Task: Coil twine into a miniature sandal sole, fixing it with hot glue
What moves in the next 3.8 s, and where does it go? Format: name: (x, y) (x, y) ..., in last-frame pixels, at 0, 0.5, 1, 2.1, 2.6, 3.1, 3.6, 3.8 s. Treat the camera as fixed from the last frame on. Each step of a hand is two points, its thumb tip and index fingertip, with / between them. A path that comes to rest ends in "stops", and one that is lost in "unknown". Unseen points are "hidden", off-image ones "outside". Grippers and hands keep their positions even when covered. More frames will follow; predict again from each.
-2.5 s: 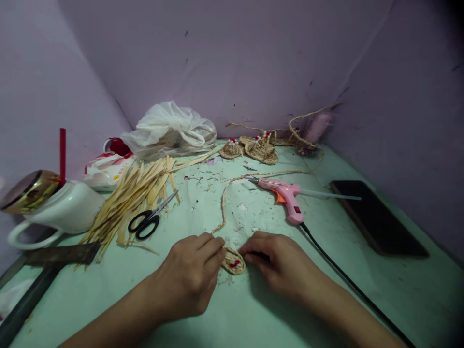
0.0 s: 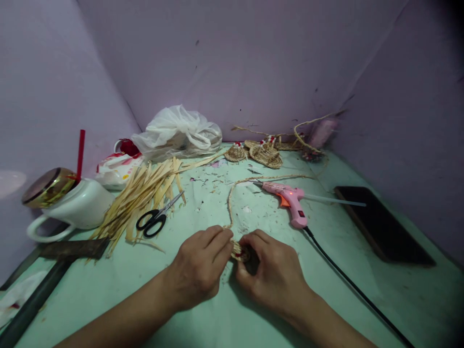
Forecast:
coiled twine sole with loose tail: (237, 251) (234, 247) (234, 247) (223, 236) (225, 264) (226, 273) (210, 245) (213, 243)
left hand: (222, 257)/(237, 247) (222, 250)/(227, 246) (226, 250)/(225, 253) (229, 240)/(229, 263) (230, 268)/(216, 292) (226, 284)/(213, 300) (218, 247)/(208, 269) (219, 250)/(212, 265)
right hand: (243, 261)/(240, 255) (247, 256)/(242, 249) (241, 253)/(242, 251) (237, 250)/(230, 253) (246, 228)/(238, 240) (244, 214)/(244, 224) (224, 193)/(222, 200) (218, 204)/(222, 210)

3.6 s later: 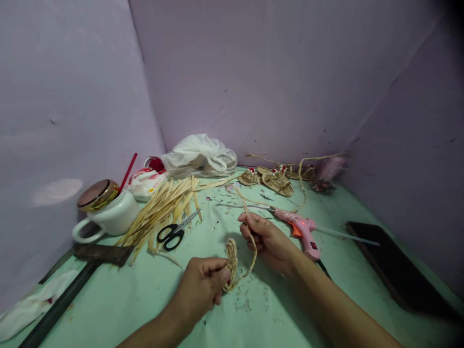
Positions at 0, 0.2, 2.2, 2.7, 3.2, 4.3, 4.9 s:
coiled twine sole with loose tail: (231, 264) (231, 263) (229, 261) (229, 261) (230, 263) (235, 270) (237, 272)
pink hot glue gun: (301, 227) (301, 227) hidden hidden hidden (301, 276) (305, 274)
left hand: (237, 267)/(226, 289) (238, 270)/(230, 286) (229, 267)/(231, 277) (230, 268)/(232, 279) (233, 271)/(234, 282) (236, 277)/(239, 289) (236, 281)/(236, 293)
right hand: (245, 216)/(242, 222) (237, 225)/(239, 232) unknown

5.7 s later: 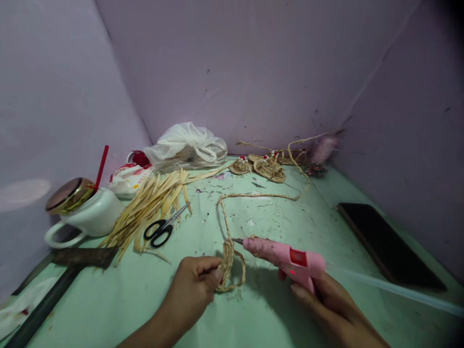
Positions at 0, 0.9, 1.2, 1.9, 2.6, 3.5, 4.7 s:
coiled twine sole with loose tail: (227, 265) (217, 255) (216, 253) (222, 261) (228, 272) (226, 278) (226, 277)
pink hot glue gun: (291, 259) (288, 208) (283, 212) stops
left hand: (224, 273)/(224, 286) (220, 262)/(216, 275) (222, 262)/(218, 270) (224, 266)/(224, 264) (225, 279)/(229, 285) (220, 289)/(222, 290) (216, 286)/(216, 304)
right hand: (287, 283)/(270, 259) (290, 213)/(290, 216) (273, 224)/(275, 231) (232, 266)/(240, 265) (247, 245)/(247, 250) (252, 288)/(258, 294) (237, 273)/(243, 283)

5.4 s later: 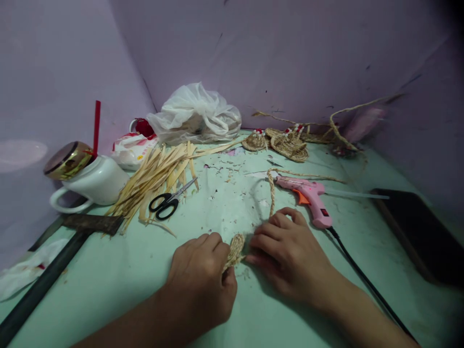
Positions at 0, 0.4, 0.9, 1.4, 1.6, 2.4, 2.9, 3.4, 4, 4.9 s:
right hand: (248, 253)/(251, 256) (252, 239)/(254, 248) (249, 232)/(246, 233) (248, 228)/(250, 230) (245, 226)/(248, 223) (244, 254)/(245, 243) (243, 255)/(245, 247) (245, 256)/(249, 247) (246, 256)/(247, 256) (245, 252)/(248, 259)

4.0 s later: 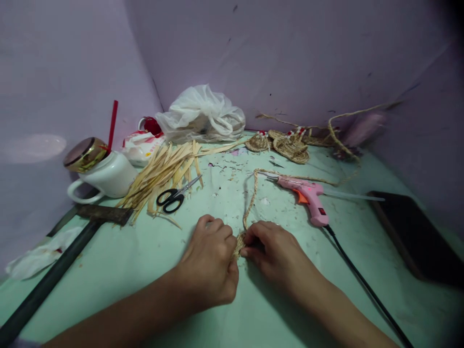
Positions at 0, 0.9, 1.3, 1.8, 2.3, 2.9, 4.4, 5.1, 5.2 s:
coiled twine sole with loose tail: (239, 247) (238, 246) (239, 246) (241, 245) (234, 248) (238, 245) (234, 227) stops
pink hot glue gun: (307, 192) (307, 192) (307, 192) (307, 192) (307, 192) (307, 192) (318, 188) (302, 212) (301, 212)
left hand: (232, 262)/(233, 261) (228, 258)/(232, 260) (235, 256)/(236, 256) (233, 254)/(235, 254) (229, 252)/(230, 251) (228, 253)/(232, 247) (223, 231)/(230, 231) stops
right hand: (247, 250)/(247, 250) (246, 246)/(248, 252) (247, 248)/(249, 252) (254, 245)/(260, 247) (243, 254)/(236, 249) (248, 246)/(247, 230) (321, 216)/(303, 208) (315, 235)/(309, 233) (314, 236)/(306, 233)

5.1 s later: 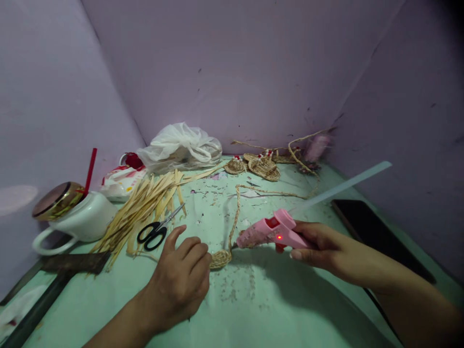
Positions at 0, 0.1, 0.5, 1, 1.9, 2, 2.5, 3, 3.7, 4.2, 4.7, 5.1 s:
coiled twine sole with loose tail: (218, 259) (218, 259) (218, 259) (221, 262) (229, 263) (230, 265) (234, 276) (239, 282) (225, 276) (219, 276) (198, 249) (200, 248)
pink hot glue gun: (273, 232) (272, 232) (272, 233) (268, 235) (272, 223) (278, 216) (264, 223) (255, 231) (253, 234) (254, 234) (262, 219) (267, 230)
left hand: (207, 265)/(213, 265) (207, 265)/(214, 265) (207, 266)/(213, 264) (210, 270)/(216, 266) (216, 272)/(224, 269) (217, 275)/(225, 272) (217, 284)/(228, 285) (216, 287)/(230, 286) (209, 268)/(217, 248) (211, 274)/(210, 243) (207, 245)/(206, 248) (208, 248)/(205, 244)
right hand: (287, 253)/(282, 251) (286, 254)/(280, 251) (285, 253)/(281, 252) (282, 257)/(277, 255) (242, 245)/(243, 240) (246, 239)/(245, 234) (241, 253)/(251, 253) (238, 269)/(236, 265) (235, 273)/(228, 263) (231, 272)/(229, 265) (245, 254)/(243, 240) (272, 247)/(260, 257)

